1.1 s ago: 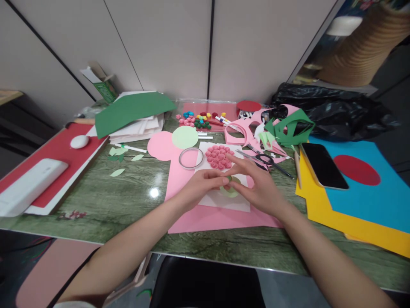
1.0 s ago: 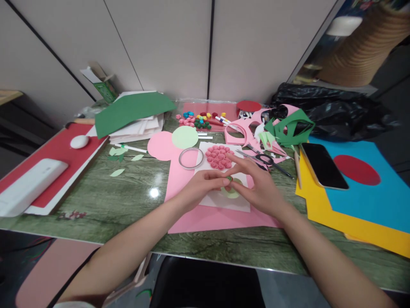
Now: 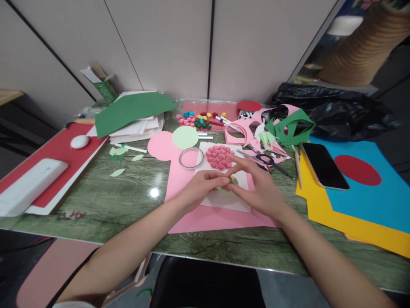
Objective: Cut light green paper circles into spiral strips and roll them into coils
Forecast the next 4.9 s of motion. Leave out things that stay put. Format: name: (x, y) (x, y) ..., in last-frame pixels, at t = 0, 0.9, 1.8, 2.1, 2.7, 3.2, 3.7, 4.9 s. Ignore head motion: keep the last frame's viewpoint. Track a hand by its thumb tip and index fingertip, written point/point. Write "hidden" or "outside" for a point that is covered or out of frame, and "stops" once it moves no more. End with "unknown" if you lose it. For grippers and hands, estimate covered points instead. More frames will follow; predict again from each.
left hand: (231, 180)/(231, 183) (232, 182)/(233, 181) (232, 187)/(233, 186) (232, 186)/(232, 185) (231, 186)/(231, 186) (231, 185)/(232, 183) (230, 186)/(230, 188) (231, 189)/(230, 188)

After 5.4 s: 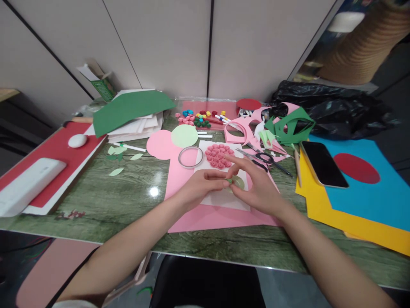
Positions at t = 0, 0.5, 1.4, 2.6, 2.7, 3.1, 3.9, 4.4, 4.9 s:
light green paper spiral: (236, 183) (231, 180) (229, 180) (233, 181) (233, 181) (230, 180) (227, 180) stops
left hand: (231, 185)/(232, 179) (230, 179)/(230, 174) (229, 179)/(227, 173) (230, 182)/(228, 170) (230, 181)/(228, 170) (229, 181)/(226, 168) (227, 183)/(227, 167) (230, 183)/(227, 173) (228, 181)/(225, 172)
right hand: (234, 182)/(221, 157) (234, 179)/(228, 152) (234, 176)/(228, 156) (232, 180)/(222, 158) (232, 180)/(222, 158) (231, 180)/(225, 155) (234, 178)/(224, 153) (231, 178)/(229, 149) (229, 177)/(228, 150)

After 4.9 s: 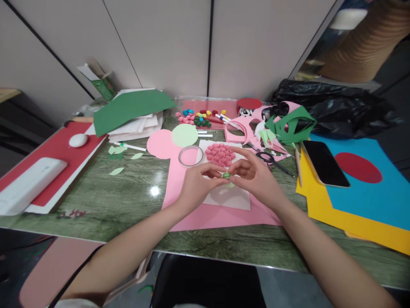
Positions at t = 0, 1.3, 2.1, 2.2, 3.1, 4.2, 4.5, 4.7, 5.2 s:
light green paper spiral: (227, 177) (228, 173) (227, 175) (227, 175) (227, 176) (222, 176) (224, 174) (226, 172) (228, 166)
left hand: (228, 180)/(225, 171) (230, 180)/(228, 174) (231, 182)/(228, 174) (230, 180)/(227, 174) (229, 181)/(223, 177) (222, 182)/(222, 170) (226, 183)/(228, 166) (224, 178)/(228, 163) (225, 173)/(225, 168)
right hand: (229, 177)/(228, 149) (231, 176)/(231, 150) (228, 176)/(227, 152) (228, 175)/(228, 152) (232, 177)/(228, 152) (223, 179)/(224, 157) (227, 176)/(227, 156) (230, 173)/(230, 154) (231, 172)/(233, 151)

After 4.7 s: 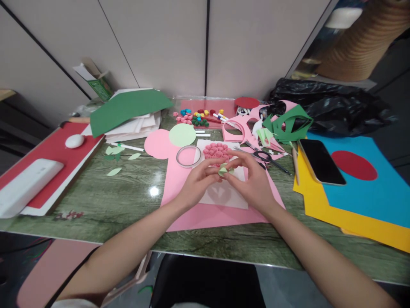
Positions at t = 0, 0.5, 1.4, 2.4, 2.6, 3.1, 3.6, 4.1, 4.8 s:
left hand: (221, 177)/(225, 163) (222, 173)/(222, 168) (221, 177)/(223, 172) (223, 174)/(224, 169) (224, 176)/(225, 168) (227, 179)/(226, 174) (228, 180)/(229, 176) (230, 183)/(231, 179) (228, 182)/(230, 181)
right hand: (227, 172)/(227, 153) (228, 172)/(230, 151) (229, 174)/(223, 154) (232, 173)/(222, 161) (233, 174)/(223, 166) (231, 176)/(220, 168) (231, 175)/(224, 169) (233, 174)/(223, 171) (232, 175)/(225, 164)

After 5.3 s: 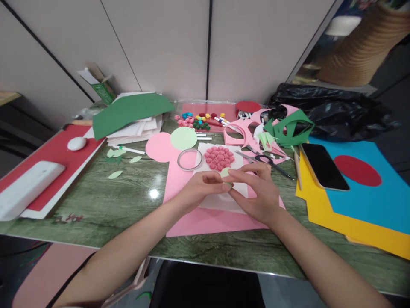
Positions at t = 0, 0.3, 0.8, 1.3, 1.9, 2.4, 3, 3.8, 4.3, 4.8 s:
left hand: (232, 188)/(229, 187) (230, 189)/(230, 187) (230, 189)/(223, 189) (230, 189)/(232, 188) (230, 186)/(230, 185) (228, 187)/(227, 183) (228, 184)/(227, 184) (226, 183)/(225, 182) (223, 181)/(229, 177) (225, 177)/(230, 175)
right hand: (233, 181)/(227, 170) (232, 181)/(230, 166) (230, 183)/(227, 166) (228, 183)/(226, 166) (232, 180)/(227, 165) (231, 181)/(226, 166) (231, 180)/(228, 165) (232, 176)/(229, 162) (231, 177)/(230, 158) (230, 179)/(232, 153)

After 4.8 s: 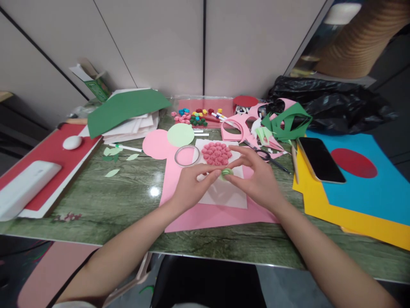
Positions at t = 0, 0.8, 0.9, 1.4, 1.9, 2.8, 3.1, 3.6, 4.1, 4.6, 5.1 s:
left hand: (221, 172)/(226, 170) (217, 174)/(219, 177) (217, 174)/(219, 177) (216, 176)/(217, 179) (216, 177)/(217, 180) (218, 171)/(219, 181) (218, 172)/(219, 181) (219, 177)/(217, 188) (217, 176)/(221, 166) stops
right hand: (226, 174)/(228, 148) (223, 177)/(222, 154) (224, 177)/(221, 154) (224, 176)/(221, 157) (225, 174)/(223, 155) (225, 175)/(223, 158) (226, 174)/(224, 157) (224, 174)/(222, 168) (226, 172)/(219, 172) (226, 175)/(220, 172) (224, 175)/(222, 165)

